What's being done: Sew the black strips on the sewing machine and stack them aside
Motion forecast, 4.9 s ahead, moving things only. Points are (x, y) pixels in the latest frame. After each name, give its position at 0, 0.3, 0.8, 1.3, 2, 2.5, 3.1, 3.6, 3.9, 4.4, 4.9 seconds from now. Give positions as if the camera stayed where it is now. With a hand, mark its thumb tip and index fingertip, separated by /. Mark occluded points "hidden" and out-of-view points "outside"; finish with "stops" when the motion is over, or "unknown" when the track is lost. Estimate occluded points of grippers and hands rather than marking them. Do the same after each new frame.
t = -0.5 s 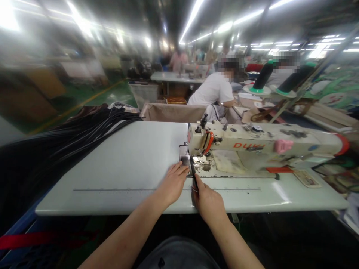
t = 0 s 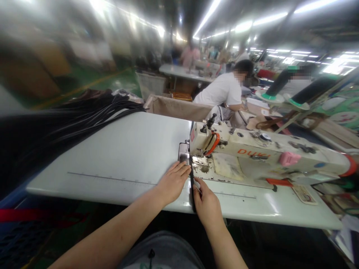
black strip: (192, 170) (191, 166) (190, 159) (190, 153) (188, 150) (188, 147) (186, 137) (185, 136) (184, 136) (180, 138) (175, 159)
small thread snips: (199, 190) (202, 190) (202, 191) (202, 191) (203, 192) (203, 194) (202, 195) (202, 195) (202, 195) (202, 193) (213, 185)
left hand: (184, 178)/(192, 170) (185, 177)/(191, 169) (186, 176)/(191, 169) (183, 171)/(191, 165) (180, 167)/(190, 163) (183, 158)/(189, 157) (189, 153)/(192, 150) (186, 152)/(189, 150) (186, 152)/(189, 150) (174, 165)/(177, 165) (172, 213)/(181, 208)
right hand: (196, 186)/(195, 178) (198, 185)/(194, 181) (198, 187)/(194, 184) (198, 188)/(194, 186) (199, 190)/(194, 186) (199, 190)/(194, 187) (199, 191)/(194, 188) (199, 191)/(194, 188) (199, 191)/(194, 189) (197, 188)/(192, 187) (214, 182)/(215, 174)

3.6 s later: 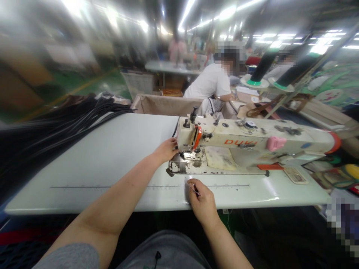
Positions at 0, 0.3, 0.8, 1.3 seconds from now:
black strip: (175, 133) (174, 133) (168, 135) (165, 157)
small thread snips: (196, 190) (195, 189) (195, 188) (207, 178)
left hand: (178, 149)/(181, 146) (178, 148)/(181, 146) (165, 163)/(169, 163) (166, 212)/(175, 206)
right hand: (192, 186)/(187, 184) (192, 186)/(187, 185) (190, 184)/(186, 183) (207, 176)/(207, 167)

